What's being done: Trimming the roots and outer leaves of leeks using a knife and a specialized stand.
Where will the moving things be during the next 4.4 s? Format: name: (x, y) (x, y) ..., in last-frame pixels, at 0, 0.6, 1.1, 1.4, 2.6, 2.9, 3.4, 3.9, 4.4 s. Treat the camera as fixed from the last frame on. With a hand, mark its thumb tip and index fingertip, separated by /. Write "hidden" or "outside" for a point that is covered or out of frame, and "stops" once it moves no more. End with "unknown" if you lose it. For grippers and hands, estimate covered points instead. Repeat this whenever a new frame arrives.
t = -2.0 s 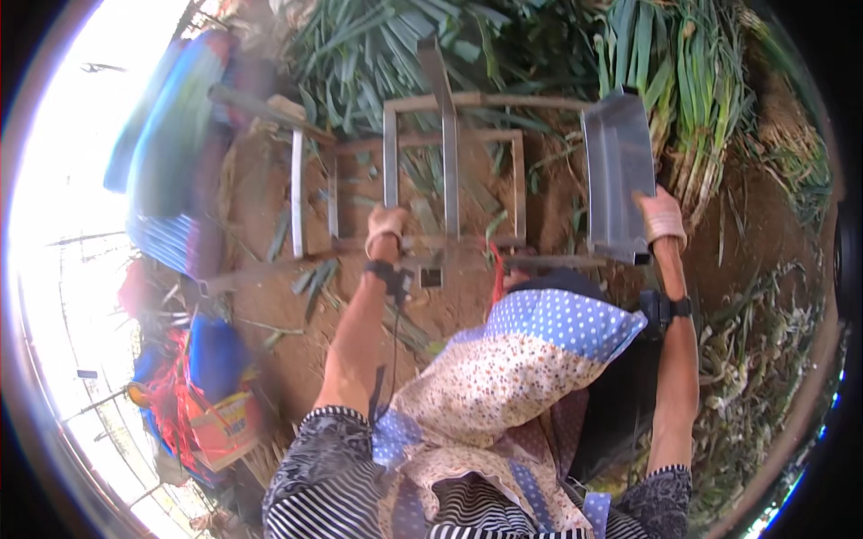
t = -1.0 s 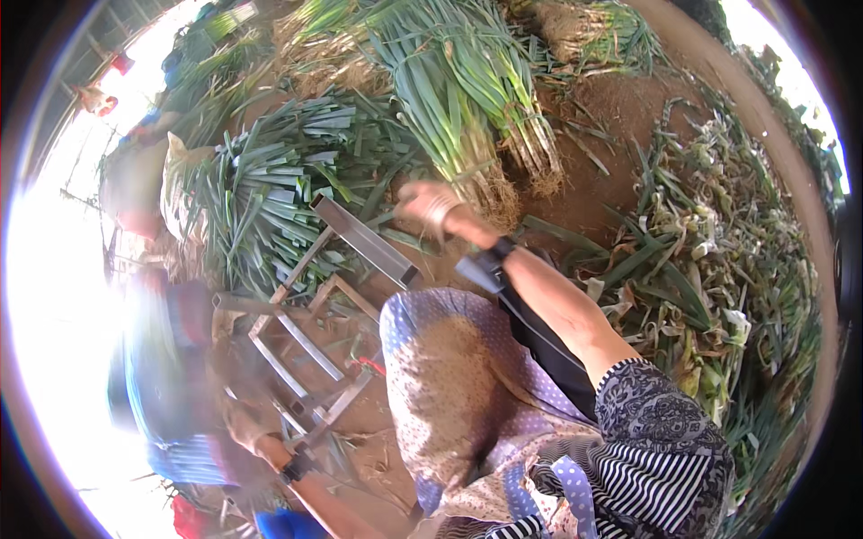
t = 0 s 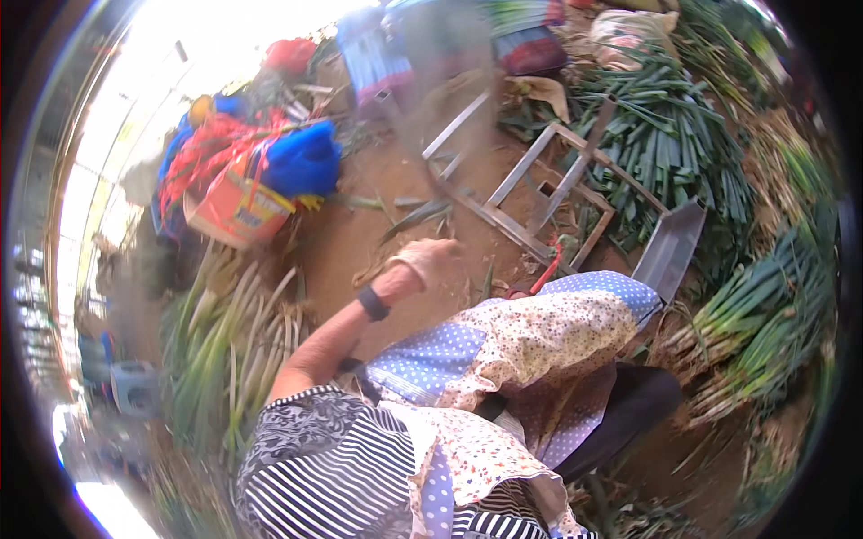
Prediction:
long knife with red handle: hidden (334, 346) (341, 343) (341, 338) (324, 228) (667, 454) (642, 518) (634, 399) (630, 386)
left hand: (461, 270)/(457, 259) (324, 395)/(319, 399) (358, 346)/(343, 337) (363, 346)/(365, 336) (330, 262)/(320, 228) (538, 480)/(553, 482) (567, 500)/(586, 519) (648, 511)/(651, 506) (701, 484)/(691, 486)
right hand: (584, 411)/(590, 404) (561, 413)/(563, 404) (545, 476)/(551, 468) (533, 516)/(540, 512) (612, 469)/(618, 463) (582, 521)/(590, 482) (607, 484)/(613, 483) (565, 419)/(565, 420) (590, 406)/(591, 409)

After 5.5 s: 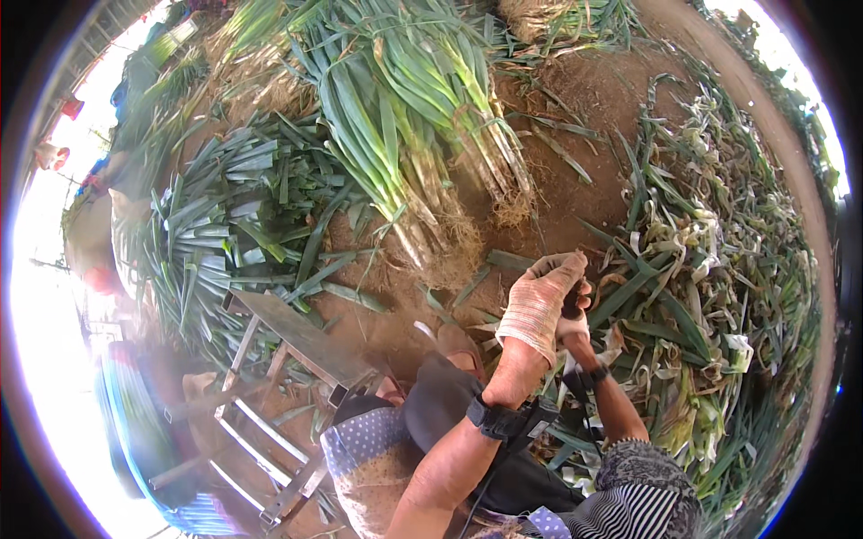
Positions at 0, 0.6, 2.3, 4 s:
long knife with red handle: (542, 243) (548, 231) (474, 242) hidden
left hand: (576, 253)/(577, 261) (562, 243)/(567, 256) (563, 361)/(568, 321) (480, 489)/(473, 486)
right hand: (549, 306)/(556, 299) (549, 263)/(557, 264) (539, 372)/(588, 308) (568, 347)/(557, 322)

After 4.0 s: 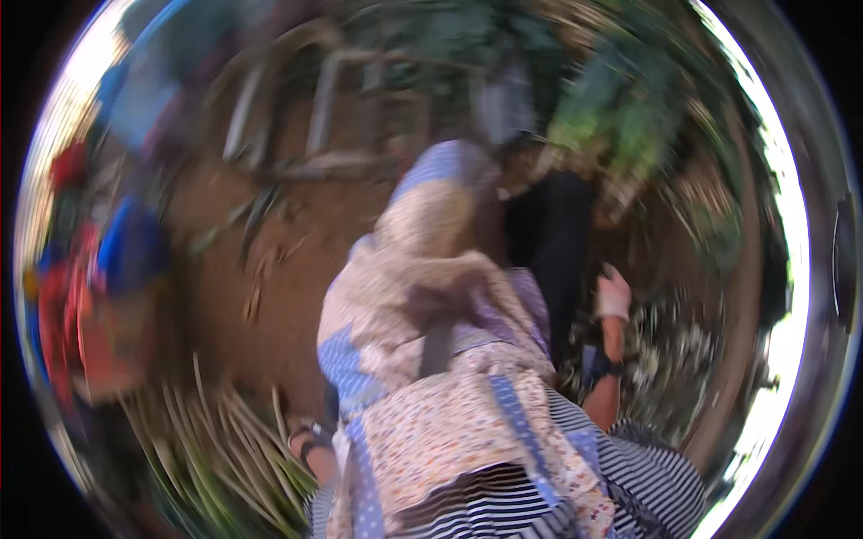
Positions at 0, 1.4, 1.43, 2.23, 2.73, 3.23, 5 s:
slender leek: hidden (594, 140) (600, 141) (657, 250) (647, 228) (632, 220) (642, 226)
left hand: (396, 327)/(402, 317) (645, 187)/(640, 192) (639, 180)/(635, 183) (667, 233)/(660, 238) (652, 230)/(649, 223) (627, 190)/(613, 195) (675, 179)/(676, 226)
right hand: (600, 277)/(604, 262) (568, 166)/(563, 166) (577, 169)/(570, 167) (599, 369)/(587, 360) (604, 320)/(594, 314) (607, 301)/(600, 300) (604, 288)/(608, 278)

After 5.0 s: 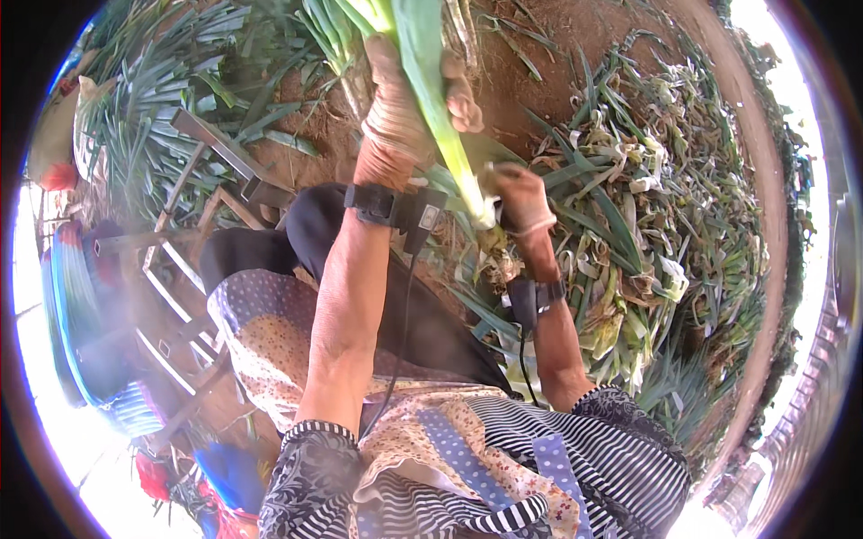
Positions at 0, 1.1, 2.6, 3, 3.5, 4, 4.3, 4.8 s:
slender leek: (434, 108) (401, 105) (387, 125) (376, 136) (376, 129) (379, 135) (389, 129) (405, 111)
left hand: (360, 42)/(459, 70) (307, 24)/(382, 36) (290, 52)/(348, 54) (338, 35)/(348, 53) (282, 51)/(342, 39) (280, 43)/(338, 34) (310, 34)/(362, 38) (347, 39)/(369, 59)
right hand: (489, 186)/(481, 175) (511, 306)/(522, 291) (490, 254)/(511, 229) (509, 311)/(524, 311) (549, 213)/(547, 187) (527, 276)/(521, 285) (553, 323)/(553, 317) (466, 202)/(496, 170)

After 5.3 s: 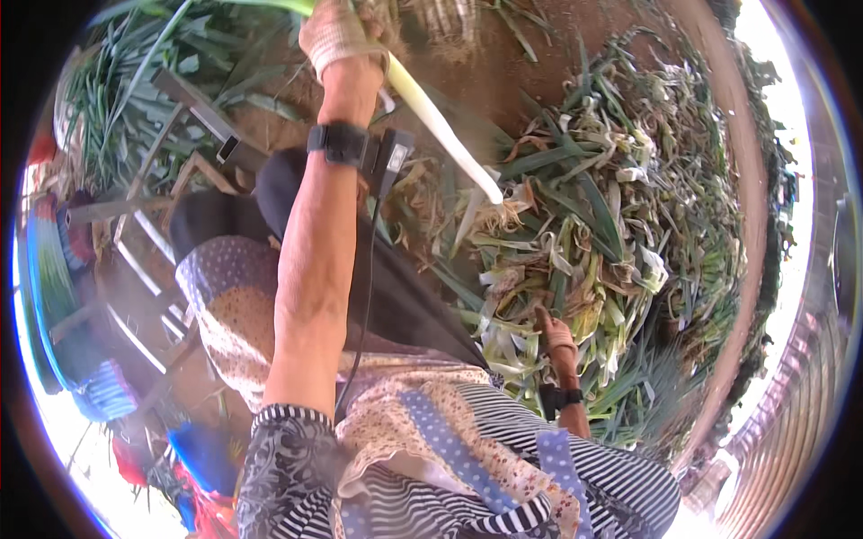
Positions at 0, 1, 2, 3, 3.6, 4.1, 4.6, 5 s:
slender leek: (398, 78) (485, 82) (651, 216) (658, 209) stops
thick leafy leek: hidden hidden hidden (354, 19) (308, 21) (358, 9) outside (418, 12)
left hand: outside/(354, 3) outside/(398, 14) (522, 88)/(517, 90) (482, 34)/(468, 42) (462, 34)/(450, 40) (477, 30)/(463, 40) (448, 16)/(447, 27) (392, 17)/(404, 36)
right hand: (532, 313)/(537, 316) (512, 238)/(543, 217) (625, 277)/(631, 266) (360, 73)/(379, 65) (323, 58)/(337, 53) (337, 74)/(351, 68) (427, 85)/(436, 77) (519, 101)/(524, 85)

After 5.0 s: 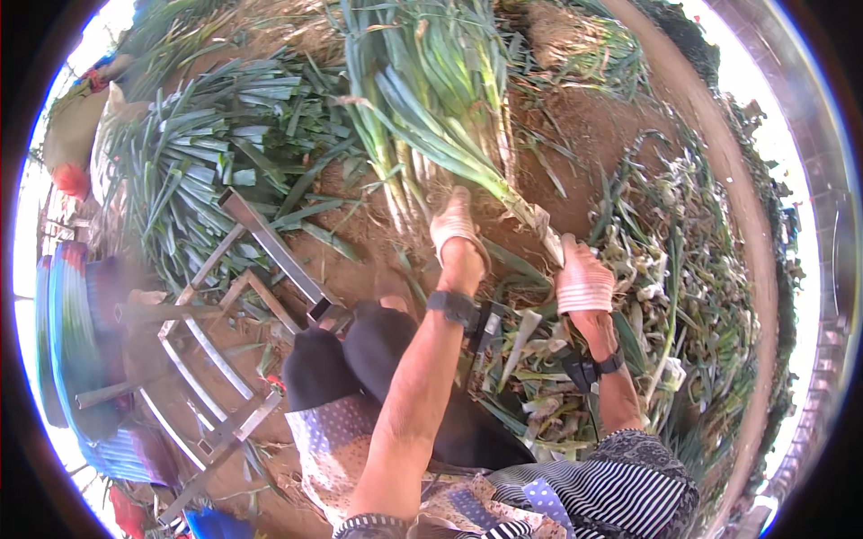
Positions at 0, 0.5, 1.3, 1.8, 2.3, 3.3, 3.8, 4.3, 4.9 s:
thick leafy leek: (479, 175) (528, 206) (520, 236) (532, 215) (558, 228) (555, 296) (737, 214) hidden hidden
left hand: (459, 184)/(467, 201) (524, 194)/(524, 207) (488, 195)/(494, 209) (541, 200)/(525, 184) (553, 234)/(552, 238) (488, 203)/(491, 237) (520, 211)/(524, 220) (553, 256)/(550, 243) (504, 195)/(508, 212)
right hand: (566, 267)/(570, 251) (618, 325)/(632, 302) (580, 341)/(571, 321) (540, 312)/(563, 292) (573, 298)/(572, 276) (608, 364)/(583, 351) (751, 261)/(756, 242) (445, 257)/(445, 241) (446, 283)/(449, 271)

